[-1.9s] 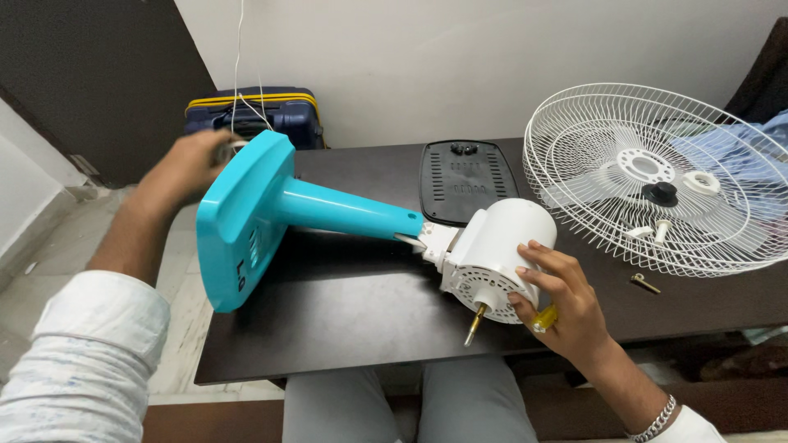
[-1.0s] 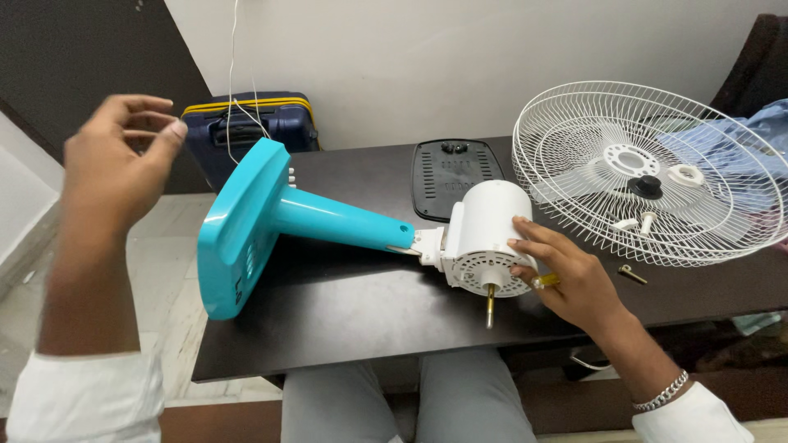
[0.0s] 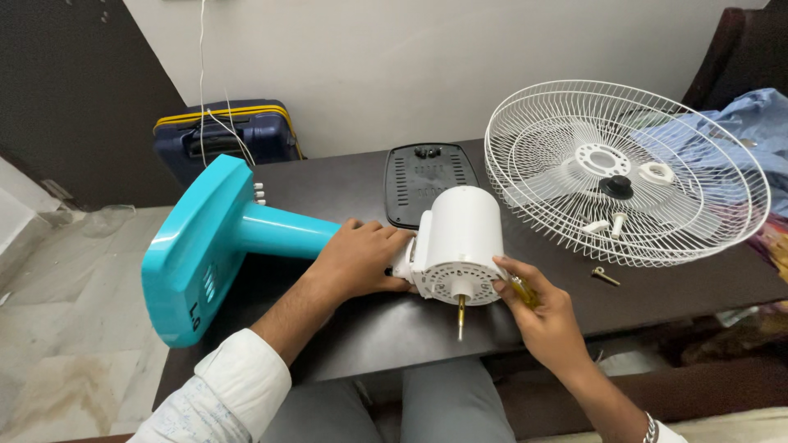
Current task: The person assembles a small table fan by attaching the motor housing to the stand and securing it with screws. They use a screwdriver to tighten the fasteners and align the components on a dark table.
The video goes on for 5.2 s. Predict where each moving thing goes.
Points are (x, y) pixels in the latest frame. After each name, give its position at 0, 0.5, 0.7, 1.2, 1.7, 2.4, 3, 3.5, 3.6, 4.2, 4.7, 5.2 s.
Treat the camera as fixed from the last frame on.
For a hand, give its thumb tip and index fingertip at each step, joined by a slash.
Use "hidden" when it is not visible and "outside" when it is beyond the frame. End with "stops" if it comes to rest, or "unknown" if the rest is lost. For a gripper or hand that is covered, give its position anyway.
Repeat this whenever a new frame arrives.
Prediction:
teal fan stand: (232, 240) (213, 244) (216, 240) (197, 244) (185, 249) (165, 286) (163, 286) (167, 284) (168, 283) (179, 285) stops
white fan motor housing: (458, 246) (443, 217) (434, 201) (417, 200) (406, 204) (395, 231) (400, 231) (409, 240) (411, 244) (417, 245) stops
yellow screwdriver: (522, 290) (509, 241) (496, 213) (475, 222) (464, 223) (467, 265) (481, 207) (448, 215) (449, 209) (401, 186) (358, 181) (349, 174)
black base cover plate: (428, 185) (428, 185) (428, 185) (428, 185) (428, 185) (428, 185) (428, 185) (429, 177) (425, 174) (351, 173) (296, 184) (288, 190)
left hand: (410, 291)/(410, 239) (406, 268)/(384, 220) (405, 254)/(378, 212) (383, 253)/(364, 204) (379, 260)/(357, 212) (367, 290)/(352, 243) (366, 286)/(353, 239) (369, 292)/(357, 245) (369, 295)/(357, 249) (376, 299)/(368, 245) stops
right hand: (499, 289)/(495, 260) (487, 244)/(481, 228) (476, 216)/(472, 204) (454, 225)/(450, 209) (445, 227)/(441, 213) (444, 271)/(433, 253) (473, 214)/(472, 203) (457, 226)/(446, 211) (457, 218)/(443, 204) (408, 195)/(397, 186) (365, 178)/(352, 179) (356, 171)/(348, 173)

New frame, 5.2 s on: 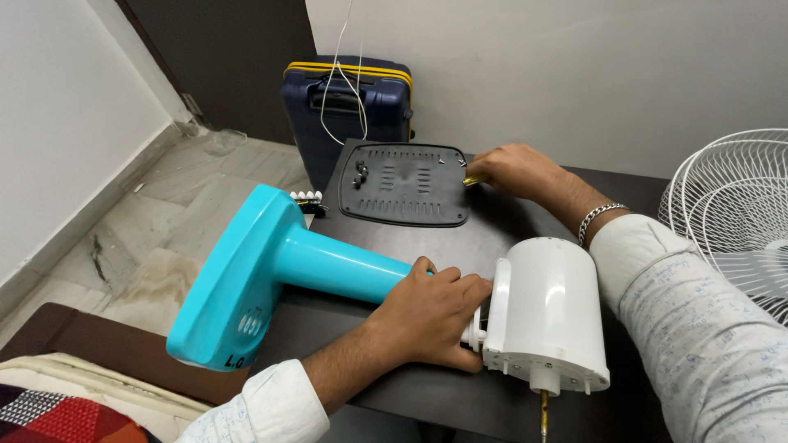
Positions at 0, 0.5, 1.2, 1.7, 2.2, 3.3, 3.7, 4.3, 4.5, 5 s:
teal fan stand: (273, 271) (272, 272) (259, 273) (272, 275) (295, 260) (288, 258) (300, 267) (315, 267) (309, 267) (315, 269)
white fan motor housing: (547, 315) (550, 316) (555, 301) (556, 310) (569, 323) (577, 317) (605, 322) (626, 326) (618, 316) (621, 287)
yellow screwdriver: (474, 180) (503, 150) (568, 287) (576, 291) (619, 308) (664, 354) (707, 375) outside outside (775, 416)
left hand: (476, 365)/(482, 288) (478, 362)/(484, 290) (482, 347)/(491, 277) (252, 296)/(184, 218) (246, 262)/(238, 218) (499, 363)/(565, 283) (532, 376)/(590, 281) (559, 369)/(590, 280) (561, 356)/(580, 260) (577, 336)/(584, 236)
right hand: (483, 179)/(473, 178) (482, 163)/(483, 154) (540, 363)/(544, 252) (538, 358)/(550, 255) (570, 368)/(583, 267) (599, 376)/(624, 302) (632, 377)/(658, 317) outside outside (746, 403)/outside

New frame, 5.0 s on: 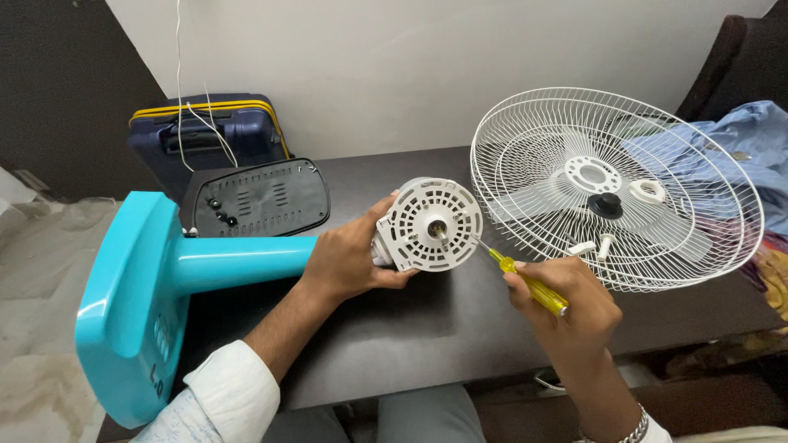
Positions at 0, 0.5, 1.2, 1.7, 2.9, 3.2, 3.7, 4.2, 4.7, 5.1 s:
yellow screwdriver: (522, 276) (503, 273) (505, 273) (511, 273) (490, 244) (496, 259) (493, 275) (495, 256) (494, 272) (499, 260)
right hand: (507, 274)/(526, 265) (482, 268)/(502, 259) (483, 268)/(502, 261) (492, 266)/(521, 272) (470, 253)/(499, 239) (477, 262)/(500, 248) (475, 283)/(510, 278) (491, 270)/(516, 253) (484, 288)/(509, 260) (500, 273)/(536, 269)

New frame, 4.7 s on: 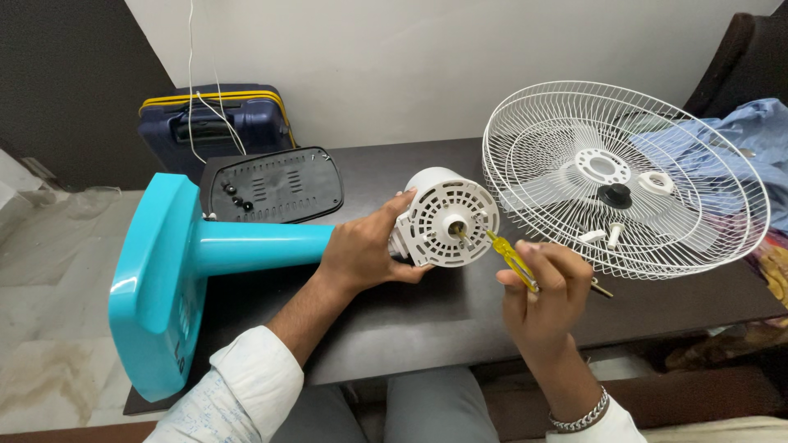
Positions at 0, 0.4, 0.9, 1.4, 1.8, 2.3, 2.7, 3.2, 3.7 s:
yellow screwdriver: (508, 256) (514, 244) (507, 243) (509, 242) (516, 241) (508, 253) (513, 239) stops
right hand: (499, 272)/(524, 244) (515, 257)/(551, 252) (495, 264)/(525, 250) (497, 266)/(523, 247) (522, 256)/(545, 247) (489, 279)/(521, 236) (507, 255)/(542, 244) (496, 258)/(521, 245) (495, 261)/(533, 232)

